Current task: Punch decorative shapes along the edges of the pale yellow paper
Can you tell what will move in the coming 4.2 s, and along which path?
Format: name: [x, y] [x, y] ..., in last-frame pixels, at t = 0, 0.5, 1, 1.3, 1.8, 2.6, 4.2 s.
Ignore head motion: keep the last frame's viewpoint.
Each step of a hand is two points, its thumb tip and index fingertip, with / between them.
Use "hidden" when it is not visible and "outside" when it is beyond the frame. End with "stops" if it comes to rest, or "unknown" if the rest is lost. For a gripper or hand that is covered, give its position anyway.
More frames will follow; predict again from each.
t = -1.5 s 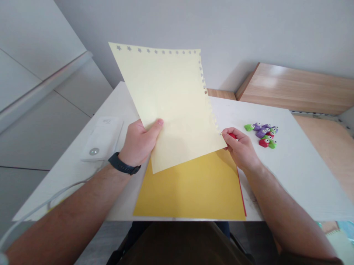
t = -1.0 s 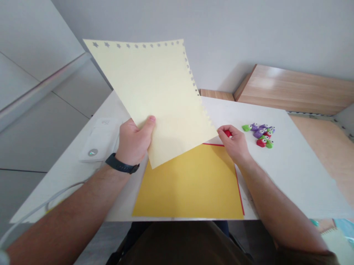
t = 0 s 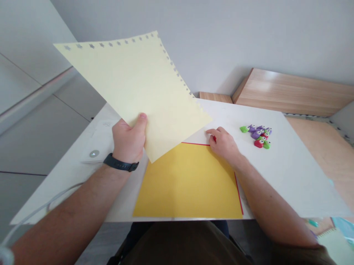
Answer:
pale yellow paper with punched edges: [145, 92] [158, 100] [164, 104] [168, 107] [170, 107] [187, 127] [105, 75]
red craft punch: [214, 138] [211, 136] [223, 135] [220, 134] [219, 136] [233, 135] [240, 136]
left hand: [148, 115]/[143, 109] [154, 117]/[152, 112] [157, 120]/[156, 115] [160, 122]/[159, 118] [162, 123]/[161, 118] [172, 131]/[174, 127] [110, 99]/[109, 96]
right hand: [213, 136]/[207, 133] [210, 135]/[207, 135] [221, 130]/[217, 129] [221, 131]/[219, 129] [220, 133]/[217, 132] [226, 136]/[229, 134] [148, 112]/[144, 107]

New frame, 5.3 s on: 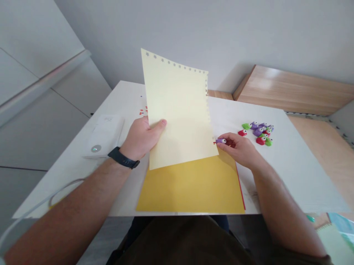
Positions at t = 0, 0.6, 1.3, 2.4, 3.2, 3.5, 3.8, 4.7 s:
purple craft punch: [221, 141] [218, 145] stops
right hand: [218, 144]/[217, 141] [218, 149]/[215, 145] stops

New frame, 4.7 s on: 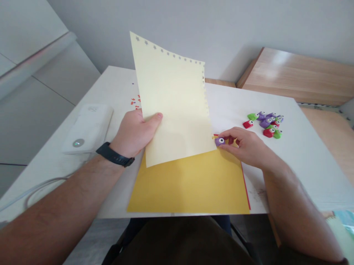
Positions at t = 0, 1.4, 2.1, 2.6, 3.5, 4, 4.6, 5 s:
right hand: [222, 144]/[218, 139] [219, 143]/[218, 138] [219, 137]/[222, 135] [219, 144]/[216, 142] [220, 145]/[216, 142] [220, 144]/[217, 138] [221, 126]/[223, 121] [220, 123]/[222, 119]

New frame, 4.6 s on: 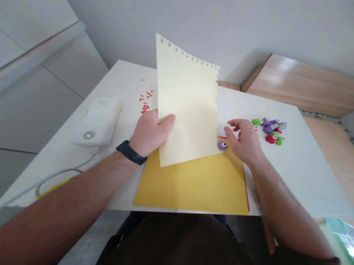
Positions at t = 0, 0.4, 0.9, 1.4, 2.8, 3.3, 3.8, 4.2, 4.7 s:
right hand: [227, 128]/[228, 124] [225, 126]/[228, 122] [226, 122]/[229, 118] [222, 120]/[224, 115] [224, 122]/[228, 126] [222, 124]/[223, 126] [220, 126]/[221, 125] [221, 126]/[221, 126] [228, 125]/[229, 126]

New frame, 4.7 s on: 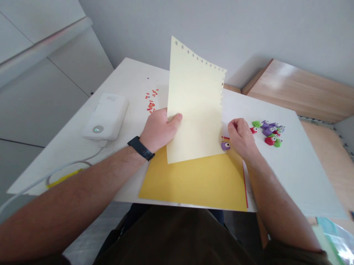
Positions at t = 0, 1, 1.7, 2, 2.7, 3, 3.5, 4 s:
purple craft punch: [225, 146] [225, 146] [225, 146] [225, 146] [226, 146] [226, 146] [227, 146] [231, 141]
right hand: [230, 125]/[230, 127] [225, 143]/[228, 148] [225, 144]/[228, 149] [225, 144]/[227, 150] [225, 144]/[230, 151] [223, 146]/[234, 152] [226, 146]/[234, 147] [230, 145]/[228, 139]

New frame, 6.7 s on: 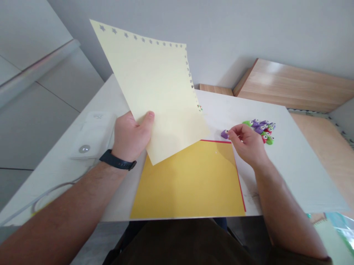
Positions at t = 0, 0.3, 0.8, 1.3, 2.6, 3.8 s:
pale yellow paper with punched edges: [161, 94] [161, 95] [161, 95] [162, 96] [175, 112] [193, 166]
left hand: [154, 115]/[153, 110] [155, 114]/[153, 111] [155, 114]/[153, 111] [155, 114]/[153, 111] [168, 119]/[168, 114] [165, 123]/[167, 121]
right hand: [227, 133]/[228, 134] [220, 139]/[218, 142] [219, 137]/[216, 139] [221, 134]/[218, 133] [225, 132]/[224, 128] [234, 140]/[231, 140]

